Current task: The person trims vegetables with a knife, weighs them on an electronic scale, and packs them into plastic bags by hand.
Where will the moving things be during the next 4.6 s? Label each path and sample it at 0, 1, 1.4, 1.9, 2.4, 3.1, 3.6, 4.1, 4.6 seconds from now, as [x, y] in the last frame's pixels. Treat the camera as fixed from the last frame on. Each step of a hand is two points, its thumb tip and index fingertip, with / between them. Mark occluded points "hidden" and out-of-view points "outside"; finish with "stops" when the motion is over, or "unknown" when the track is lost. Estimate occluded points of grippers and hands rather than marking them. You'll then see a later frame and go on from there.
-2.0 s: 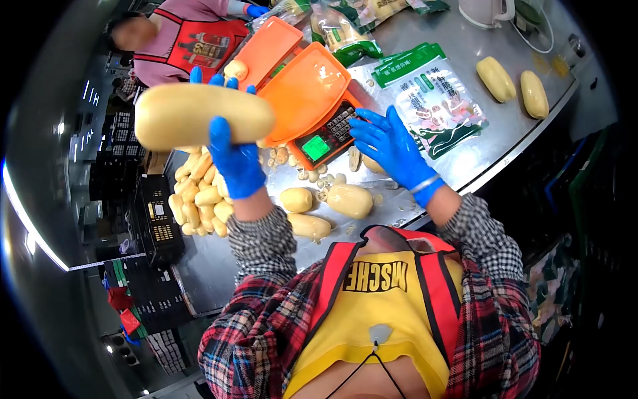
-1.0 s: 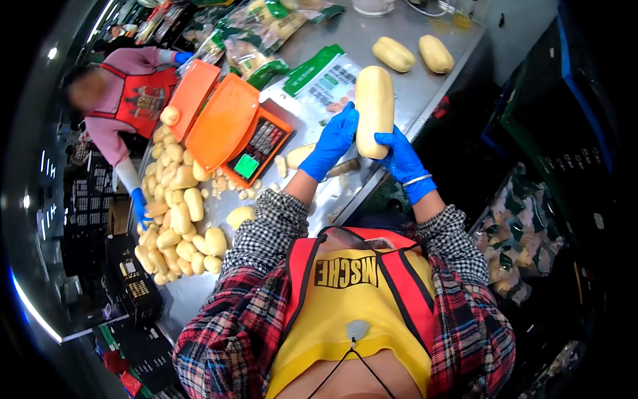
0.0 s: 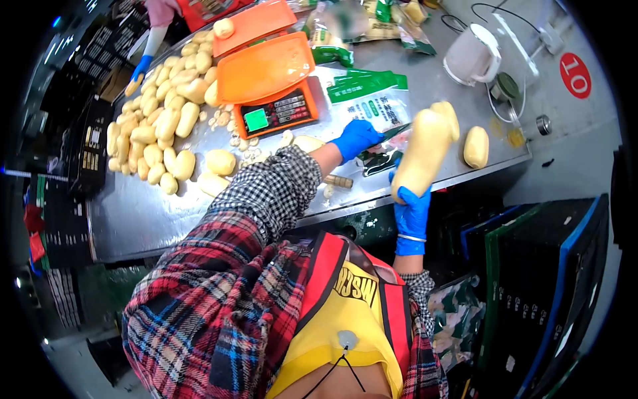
large long peeled lotus root: [421, 155] [428, 120] [389, 173] [366, 125] [289, 61] [279, 61] stops
clear and green plastic bag: [377, 122] [357, 111] [363, 100] [345, 76] [264, 57] [268, 75] stops
left hand: [383, 139]/[376, 141] [374, 131]/[374, 124] [373, 122]/[373, 115] [358, 131]/[366, 121] [280, 104]/[283, 95] [228, 159]/[226, 152] [192, 175]/[194, 171] [179, 188]/[179, 184] [161, 195]/[167, 198]
right hand: [401, 188]/[418, 161] [379, 144]/[398, 111] [373, 194]/[395, 172] [372, 145]/[368, 132] [279, 83]/[276, 85] [271, 106]/[272, 99] [281, 157]/[283, 153] [269, 126]/[271, 115] [276, 105]/[275, 91]

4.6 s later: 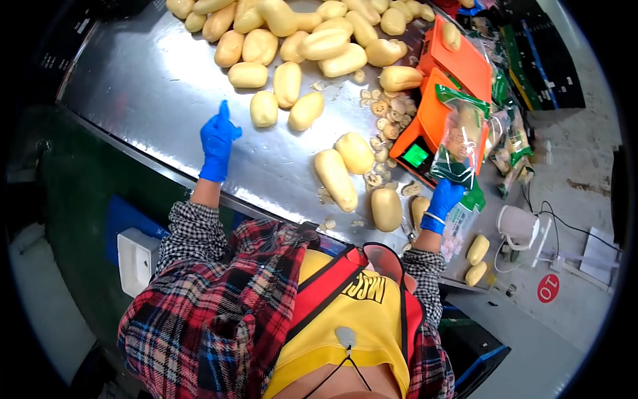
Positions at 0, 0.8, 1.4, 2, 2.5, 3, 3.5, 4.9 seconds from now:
large long peeled lotus root: [469, 128] [466, 133] [471, 155] [469, 181] [483, 277] [408, 365] hidden hidden
clear and green plastic bag: [460, 135] [463, 133] [474, 156] [471, 190] [483, 292] [410, 365] hidden [516, 212]
left hand: [232, 111]/[234, 119] [454, 161]/[438, 169] [455, 195]/[441, 198] [443, 234]/[434, 228] [435, 317]/[429, 311] [401, 356]/[398, 347] [410, 355]/[408, 349] [509, 271]/[492, 273]
right hand: [446, 172]/[456, 162] [459, 145]/[477, 140] [441, 172]/[455, 167] [453, 207]/[461, 199] [458, 313]/[467, 309] [398, 367]/[399, 369] unknown

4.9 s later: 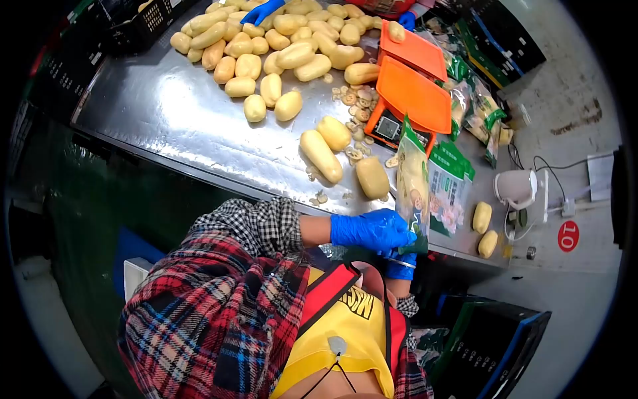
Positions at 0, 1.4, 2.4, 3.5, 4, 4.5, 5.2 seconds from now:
large long peeled lotus root: hidden hidden [451, 122] [476, 183] [469, 164] stops
clear and green plastic bag: [413, 185] hidden [450, 128] [474, 180] [469, 165] stops
long peeled lotus root: [362, 73] [362, 73] [362, 73] [362, 73] [350, 70] [436, 129] [460, 240]
short oval peeled lotus root: [288, 106] [299, 95] [293, 110] [302, 98] [293, 85] stops
left hand: [412, 240]/[395, 250] [291, 112]/[291, 86] [289, 121]/[287, 94] [316, 94]/[314, 71] [343, 81]/[331, 69] [408, 128]/[419, 104] [419, 235]/[421, 226]

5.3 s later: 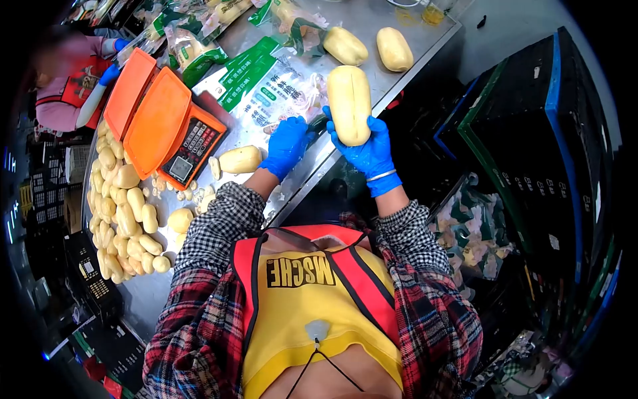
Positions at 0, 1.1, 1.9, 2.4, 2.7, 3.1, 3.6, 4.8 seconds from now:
long peeled lotus root: [349, 105] [234, 189] [129, 170] [135, 132] hidden hidden hidden [125, 136]
clear and green plastic bag: [269, 90] [188, 122] [120, 159] [130, 144] [141, 132] [155, 130] [124, 157] [124, 157]
oval peeled lotus root with a dark spot: [240, 160] [240, 160] [240, 160] [240, 160] [240, 160] [240, 160] [232, 160] [156, 227]
knife with wooden handle: [230, 197] [230, 197] [230, 197] [230, 197] [230, 197] [230, 197] [230, 197] [243, 160]
left hand: [311, 135]/[304, 130] [226, 159]/[223, 153] [157, 152]/[154, 146] [159, 163]/[130, 151] [153, 156]/[129, 144] [167, 158]/[142, 138] [146, 178]/[126, 171] [137, 232]/[147, 212]
right hand: [368, 118]/[337, 103] [256, 191]/[259, 164] [159, 157]/[155, 145] [159, 117]/[156, 116] [155, 126]/[153, 125] [171, 120]/[165, 114] [241, 174]/[224, 145] [261, 170]/[262, 156]

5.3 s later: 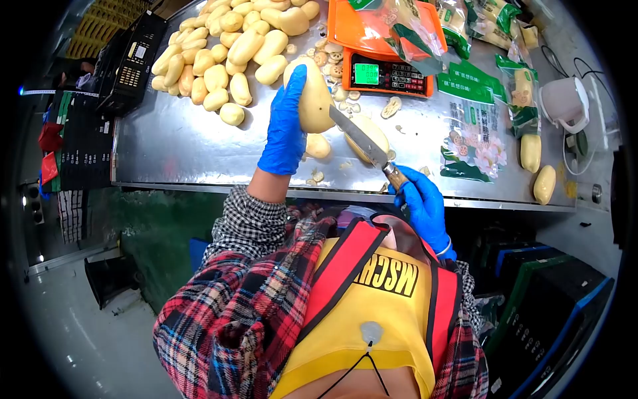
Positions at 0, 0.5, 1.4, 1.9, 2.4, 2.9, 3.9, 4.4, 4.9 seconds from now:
long peeled lotus root: [404, 14] [404, 14] [404, 14] [404, 14] [404, 14] [404, 14] [404, 14] [404, 14] [395, 3]
clear and green plastic bag: [407, 30] [407, 30] [407, 30] [407, 30] [407, 30] [407, 30] [407, 30] [390, 14] [387, 20]
oval peeled lotus root with a dark spot: [311, 95] [306, 93] [322, 93] [324, 84] [310, 88] [361, 111] [373, 130] [393, 55] [340, 18]
knife with wooden handle: [371, 150] [372, 169] [388, 163] [397, 160] [413, 138] [411, 156] stops
left hand: [297, 73]/[311, 73] [299, 75]/[302, 72] [327, 78]/[320, 70] [318, 63]/[321, 59] [288, 60]/[339, 71] [344, 84]/[358, 75] [373, 106]/[385, 107] [388, 43]/[396, 70] [392, 65]/[394, 82]
right hand: [405, 182]/[397, 169] [404, 183]/[386, 194] [402, 204]/[391, 209] [428, 168]/[411, 175] [430, 162]/[429, 151] [374, 116]/[374, 88] [391, 147]/[414, 104] [436, 53]/[421, 43] [390, 45]/[388, 29]

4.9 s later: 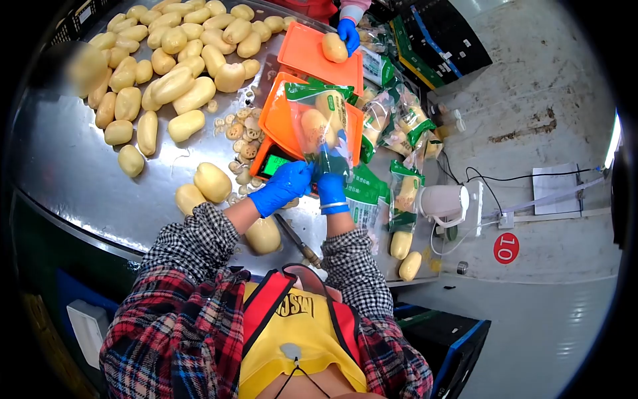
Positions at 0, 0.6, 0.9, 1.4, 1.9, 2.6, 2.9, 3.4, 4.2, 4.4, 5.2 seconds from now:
clear and green plastic bag: [404, 197] [404, 197] [404, 197] [404, 197] [404, 197] [404, 197] [404, 197] [404, 197] [404, 197] [404, 197] [395, 174]
long peeled lotus root: [333, 115] [339, 119] [336, 115] hidden hidden hidden hidden hidden [420, 230] stops
clear and green plastic bag: [321, 128] [323, 132] [317, 122] [375, 199] [442, 193] [400, 194] [396, 198] [394, 212] stops
oval peeled lotus root with a dark spot: [316, 130] [317, 114] [320, 118] hidden hidden hidden hidden hidden hidden hidden hidden
small round peeled lotus root: [131, 161] [131, 161] [131, 161] [131, 161] [131, 161] [131, 161] [87, 194] [96, 202] [385, 224] [388, 222] hidden
left hand: [313, 167]/[307, 179] [309, 173]/[306, 188] [322, 148]/[322, 174] [421, 227]/[409, 240] [324, 174]/[321, 187] [111, 222]/[116, 225] [87, 199]/[81, 197] [88, 207]/[94, 186] [370, 210]/[372, 183] [376, 215]/[377, 180] [385, 206]/[399, 180]
right hand: [319, 152]/[323, 138] [313, 150]/[325, 131] [337, 227]/[340, 217] [399, 245]/[416, 224] [465, 217]/[456, 218] [412, 221]/[420, 214] [392, 241]/[401, 233] [340, 238]/[345, 226] [394, 237]/[399, 223] [395, 233]/[401, 220] [394, 200]/[394, 197]

